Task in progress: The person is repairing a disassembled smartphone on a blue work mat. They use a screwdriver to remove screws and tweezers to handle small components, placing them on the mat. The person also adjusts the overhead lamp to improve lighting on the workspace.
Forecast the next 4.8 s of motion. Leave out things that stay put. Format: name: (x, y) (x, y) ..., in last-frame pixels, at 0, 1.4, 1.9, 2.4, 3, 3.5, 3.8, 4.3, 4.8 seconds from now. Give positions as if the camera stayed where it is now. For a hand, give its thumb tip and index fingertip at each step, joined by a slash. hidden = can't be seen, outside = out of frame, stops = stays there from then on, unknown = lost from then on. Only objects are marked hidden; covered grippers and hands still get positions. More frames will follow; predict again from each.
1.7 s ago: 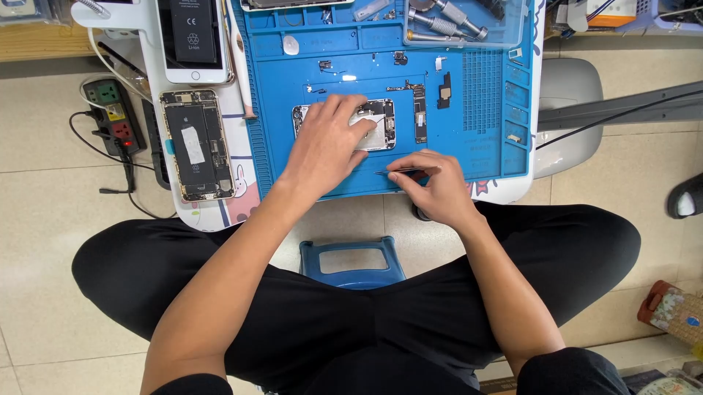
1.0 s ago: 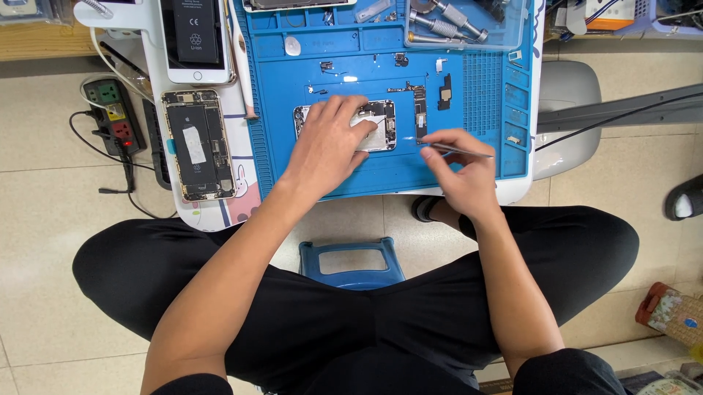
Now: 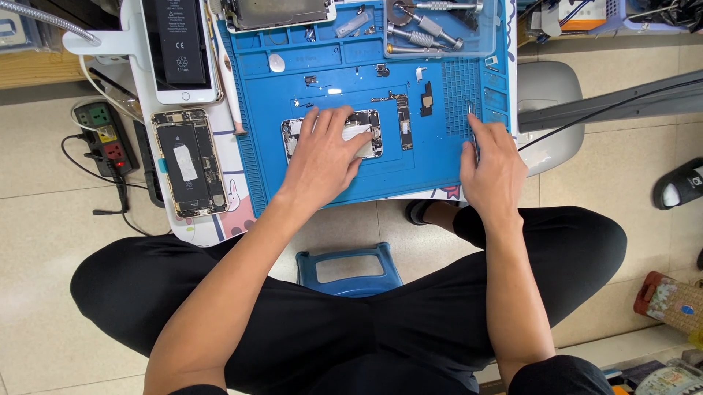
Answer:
curved metal tweezers: (476, 148) (453, 120) stops
silver precision screwdriver: (432, 29) (431, 23) (462, 32) (417, 117) (404, 112) (398, 116) (395, 117) stops
right hand: (469, 144)/(468, 119) (434, 29)/(438, 18) (446, 34)/(450, 23) (401, 116)/(414, 112) (389, 119)/(393, 114) (385, 122)/(388, 115) (384, 123)/(387, 116) (387, 126)/(393, 101) (388, 120)/(388, 117)

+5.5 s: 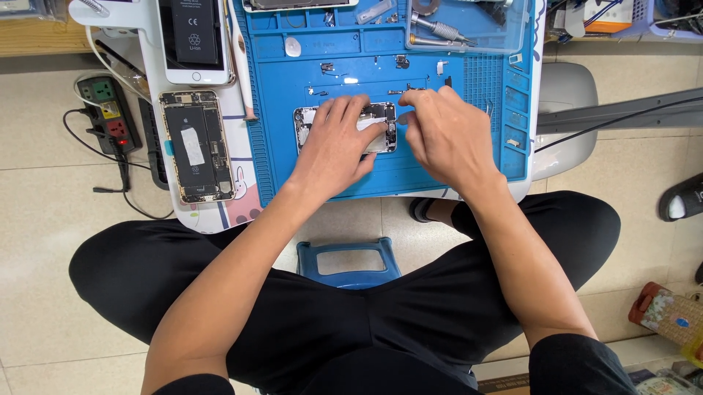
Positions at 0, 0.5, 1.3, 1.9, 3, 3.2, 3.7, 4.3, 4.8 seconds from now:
silver precision screwdriver: (406, 117) (407, 117) (407, 117) (411, 116) (463, 57) (484, 21) (470, 8) (460, 11) (459, 20)
right hand: (410, 111)/(405, 104) (411, 113)/(407, 102) (416, 116)/(409, 106) (404, 116)/(408, 99) (457, 55)/(479, 56) (476, 23)/(482, 11) (462, 12)/(465, 2) (456, 10)/outside (500, 52)/(497, 57)

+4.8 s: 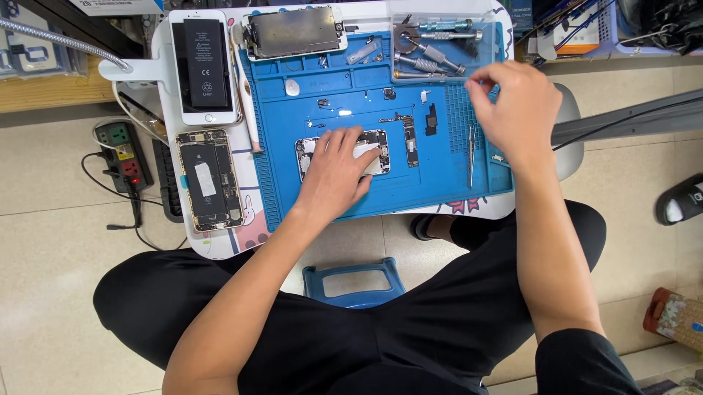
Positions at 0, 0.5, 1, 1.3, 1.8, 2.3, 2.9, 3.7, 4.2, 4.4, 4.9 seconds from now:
curved metal tweezers: (471, 157) (474, 163) (471, 143) (447, 149) (415, 137) (405, 142) (399, 146) (409, 138) (426, 133) (426, 133) (450, 138)
left hand: (367, 174)/(377, 149) (367, 176)/(374, 155) (366, 177)/(375, 156) (366, 178)/(374, 156) (366, 178)/(374, 155) (366, 178)/(374, 154) (367, 178)/(374, 155) (367, 178)/(372, 154) (379, 152)/(379, 149) (378, 149)/(379, 149) (384, 153)/(387, 153)
right hand: (473, 81)/(472, 86) (471, 147)/(467, 139) (476, 131)/(475, 126) (423, 149)/(414, 143) (403, 141)/(398, 132) (398, 144)/(394, 141) (396, 147)/(389, 144) (399, 141)/(394, 140) (408, 137)/(404, 133) (408, 138)/(403, 135) (426, 137)/(422, 131)

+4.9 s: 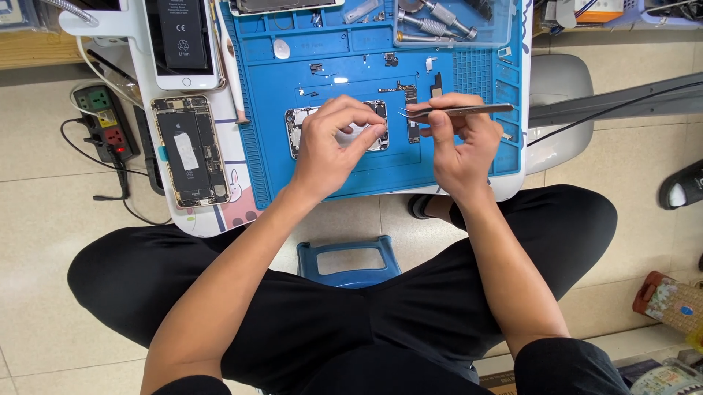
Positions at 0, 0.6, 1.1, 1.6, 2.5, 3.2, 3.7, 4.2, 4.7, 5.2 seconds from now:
curved metal tweezers: (459, 111) (457, 148) (436, 176) (432, 175) (433, 173) (416, 160) (407, 164) (404, 166) (404, 164) (493, 123)
left hand: (383, 127)/(386, 127) (386, 139)/(390, 135) (385, 137)/(387, 134) (383, 136)/(385, 134) (381, 136)/(388, 132) (357, 130)/(362, 120) (351, 157)/(358, 131) stops
right hand: (430, 109)/(427, 103) (424, 137)/(437, 131) (409, 152)/(400, 160) (407, 151)/(396, 161) (404, 152)/(398, 160) (393, 160)/(386, 162) (384, 166)/(379, 166) (383, 168)/(377, 168) (383, 167)/(378, 167) (459, 110)/(465, 110)

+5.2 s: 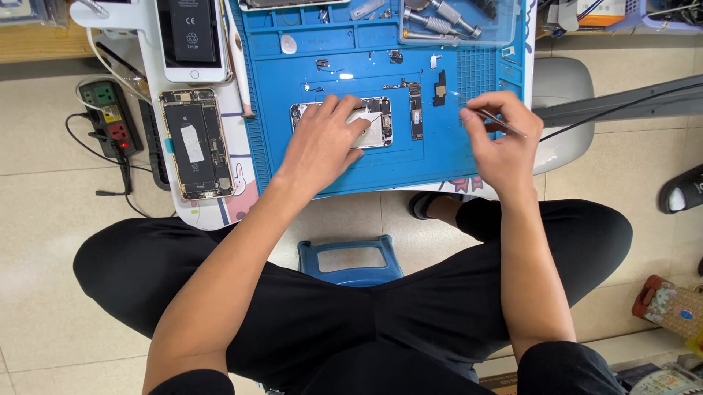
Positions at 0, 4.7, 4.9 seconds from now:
curved metal tweezers: (497, 121) (480, 127) (480, 127)
left hand: (353, 152)/(361, 127) (144, 223)/(130, 217) (103, 166)/(106, 166)
right hand: (463, 107)/(470, 108) (551, 254)/(530, 262) (615, 169)/(590, 183)

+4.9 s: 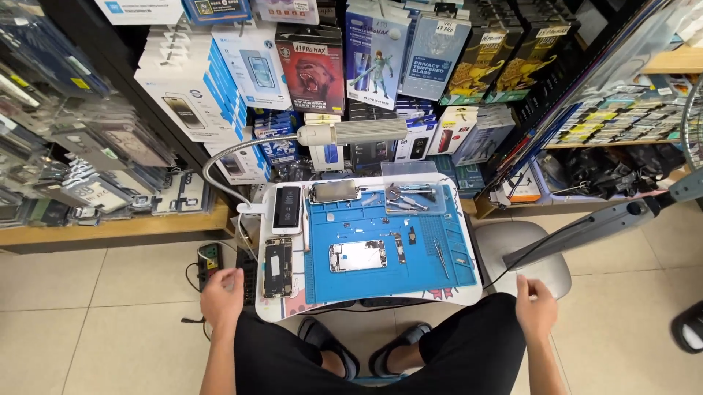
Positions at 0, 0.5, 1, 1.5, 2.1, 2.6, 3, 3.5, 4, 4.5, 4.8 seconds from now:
left hand: (239, 271)/(237, 273) (250, 252)/(246, 266) (238, 259)/(227, 276) (225, 254)/(222, 275) (225, 253)/(225, 276) (235, 254)/(232, 273) (235, 258)/(232, 278) (242, 255)/(241, 274) (238, 255)/(237, 275) (242, 255)/(239, 275) (245, 257)/(242, 276)
right hand: (523, 277)/(519, 290) (500, 242)/(495, 255) (507, 258)/(509, 270) (524, 247)/(517, 266) (526, 241)/(512, 260) (516, 241)/(506, 262) (502, 249)/(498, 270) (511, 248)/(502, 268) stops

